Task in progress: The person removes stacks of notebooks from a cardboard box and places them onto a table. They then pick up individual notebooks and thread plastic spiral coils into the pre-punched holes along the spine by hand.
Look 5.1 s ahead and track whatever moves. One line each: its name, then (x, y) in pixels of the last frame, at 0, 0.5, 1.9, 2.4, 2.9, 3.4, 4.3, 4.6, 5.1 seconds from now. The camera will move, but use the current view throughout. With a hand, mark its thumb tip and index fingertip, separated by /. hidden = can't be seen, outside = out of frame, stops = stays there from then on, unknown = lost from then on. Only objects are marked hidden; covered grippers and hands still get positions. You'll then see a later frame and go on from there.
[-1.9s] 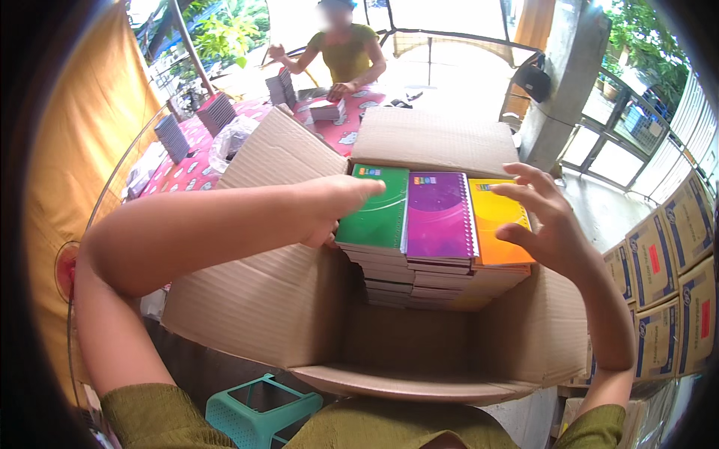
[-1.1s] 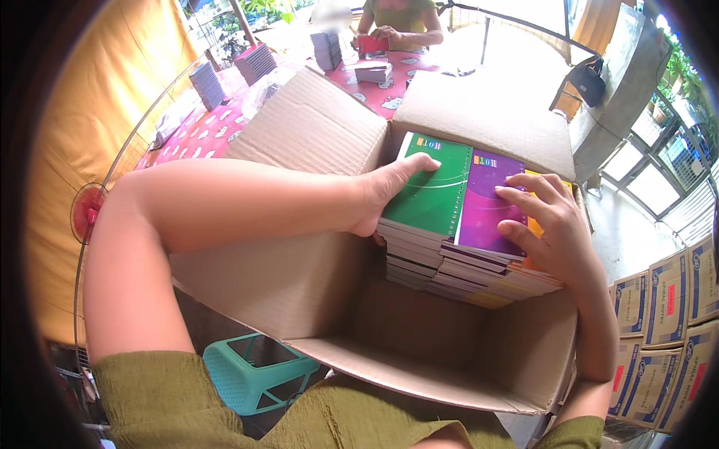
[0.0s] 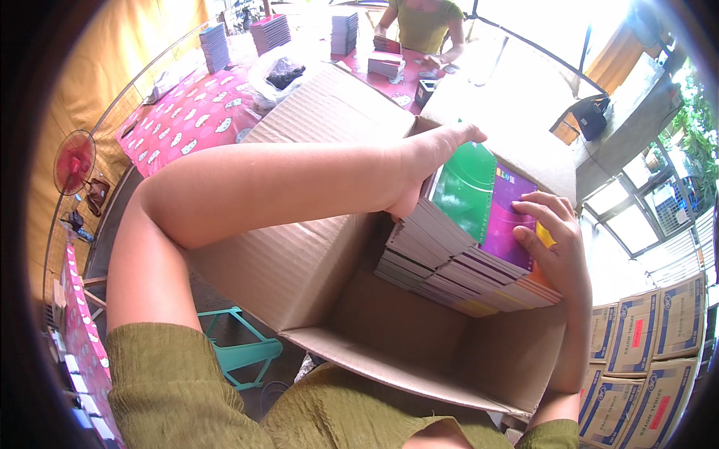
stack of green notebooks: (455, 196) (451, 198) (451, 194) (348, 91) (172, 132) (239, 143) (218, 137) stops
stack of green notebooks: hidden hidden hidden (421, 230) (421, 230) (421, 230) (421, 230) (421, 230) (404, 230)
left hand: (482, 134)/(471, 168) (458, 157)/(448, 194) (462, 157)/(454, 179) outside/(369, 17) (146, 132)/(164, 118) (220, 135)/(229, 134) (168, 13)/(191, 2) (479, 218)/(443, 199) (422, 208)/(401, 227)
right hand: (514, 232)/(519, 207) (515, 232)/(520, 207) (515, 228)/(519, 206) (521, 227)/(522, 205) (528, 226)/(530, 207) (528, 239)/(537, 218) (521, 220)/(535, 186) (530, 231)/(530, 219) (527, 236)/(529, 224)

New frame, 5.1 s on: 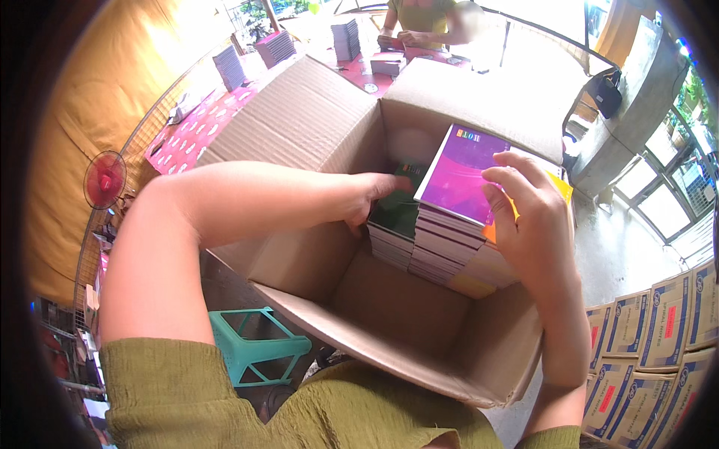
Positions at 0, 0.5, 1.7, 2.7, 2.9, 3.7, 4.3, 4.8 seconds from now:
stack of green notebooks: (395, 211) (406, 201) (411, 199) (389, 200) (391, 199) (391, 192) (383, 196) (381, 196)
left hand: (412, 188)/(397, 209) (422, 196)/(417, 205) (391, 157)/(406, 186) (391, 195)/(398, 208) (393, 198)/(398, 208) (393, 189)/(399, 200) (390, 198)/(396, 206) (388, 196)/(395, 203)
right hand: (492, 191)/(493, 178) (490, 193)/(490, 183) (487, 187)/(491, 183) (484, 184)/(487, 180) (485, 184)/(489, 179) (479, 182)/(482, 176) stops

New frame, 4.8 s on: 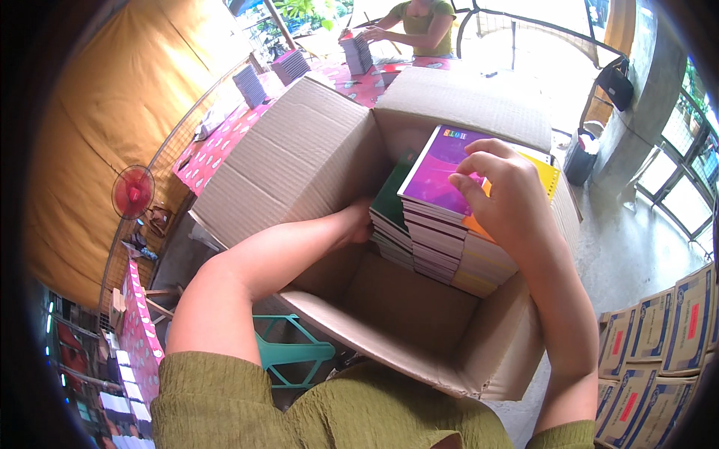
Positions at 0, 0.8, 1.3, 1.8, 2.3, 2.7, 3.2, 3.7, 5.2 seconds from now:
stack of green notebooks: (391, 200) (394, 198) (392, 207) (273, 103) (214, 139) (252, 145) (259, 146) (242, 150) (242, 150)
stack of green notebooks: hidden hidden hidden (389, 223) (389, 223) (389, 223) (389, 223) (389, 223) (413, 219)
left hand: (398, 200)/(406, 207) (399, 158)/(418, 184) (413, 187)/(417, 207) (315, 58)/(330, 65) (229, 126)/(244, 132) (262, 136)/(273, 152) (262, 140)/(279, 157) (251, 111)/(240, 137) (435, 214)/(430, 208)
right hand: (457, 176)/(463, 172) (458, 175)/(467, 172) (452, 177)/(463, 171) (474, 187)/(481, 182) (469, 208)/(506, 188) (469, 210)/(507, 193) (461, 212)/(502, 191) (452, 194)/(494, 160) (376, 145)/(407, 130)

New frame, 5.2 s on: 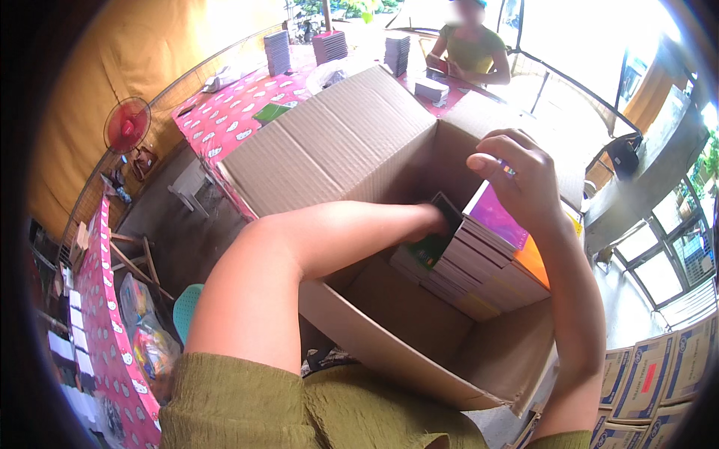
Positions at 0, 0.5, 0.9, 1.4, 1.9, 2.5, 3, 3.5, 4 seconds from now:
stack of green notebooks: (434, 233) (434, 238) (432, 234) (440, 188) (559, 122) (561, 102) (557, 104) (557, 108) (555, 111)
stack of green notebooks: hidden hidden hidden (413, 251) (413, 251) (412, 244) (423, 245) (430, 240) (432, 241)
left hand: (451, 234)/(444, 227) (446, 232)/(443, 230) (453, 234)/(455, 233) (468, 189)/(454, 178) (511, 135)/(534, 81) (435, 218)/(436, 227) (443, 232)/(439, 240) (446, 241)/(438, 244) (448, 245)/(436, 243)
right hand: (464, 161)/(488, 157) (474, 159)/(484, 153) (473, 161)/(485, 155) (483, 149)/(507, 122) (506, 146)/(558, 88) (580, 117)/(567, 111) (577, 122)/(561, 112) (576, 125)/(560, 115) (576, 128)/(562, 118)

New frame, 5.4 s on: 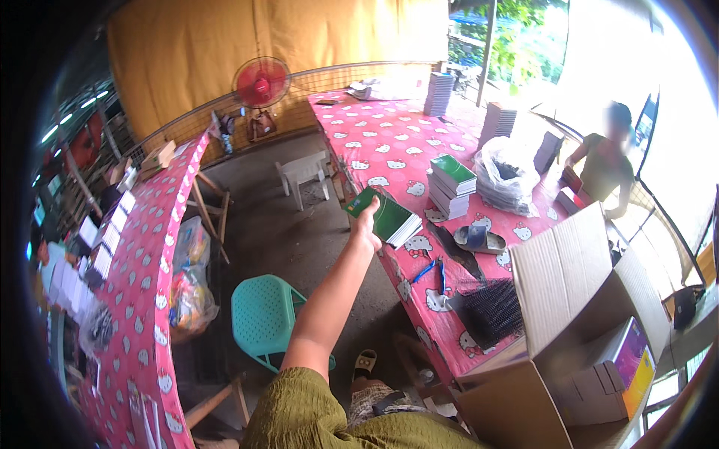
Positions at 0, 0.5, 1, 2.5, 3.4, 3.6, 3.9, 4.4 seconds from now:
stack of green notebooks: hidden hidden (431, 145) (429, 204) (434, 209) (428, 207) (418, 217) (408, 224)
stack of green notebooks: (384, 217) (421, 222) (435, 226) (420, 231) (423, 238) (418, 236) (434, 228) (427, 237)
left hand: (379, 194)/(385, 200) (419, 197)/(423, 208) (433, 199)/(434, 217) (404, 187)/(418, 199) (432, 192)/(433, 207) (424, 191)/(427, 205) (409, 201)/(423, 206) (390, 216)/(420, 198)

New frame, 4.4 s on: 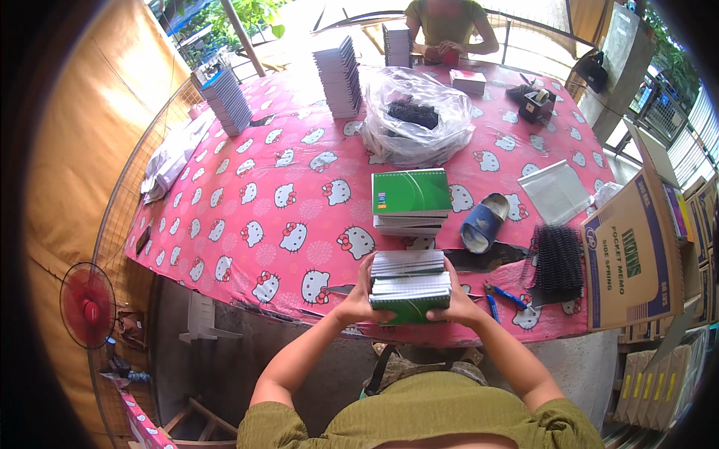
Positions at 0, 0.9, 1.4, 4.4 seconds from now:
stack of green notebooks: (410, 295) (411, 311) (407, 267) (405, 265)
stack of green notebooks: (408, 265) (412, 282) (408, 284) (404, 281)
left hand: (393, 317)/(374, 252) (399, 338)/(387, 277) (396, 268)/(403, 267) unknown
right hand: (424, 319)/(444, 256) (423, 335)/(428, 271) (428, 270)/(441, 261) (466, 323)/(461, 302)

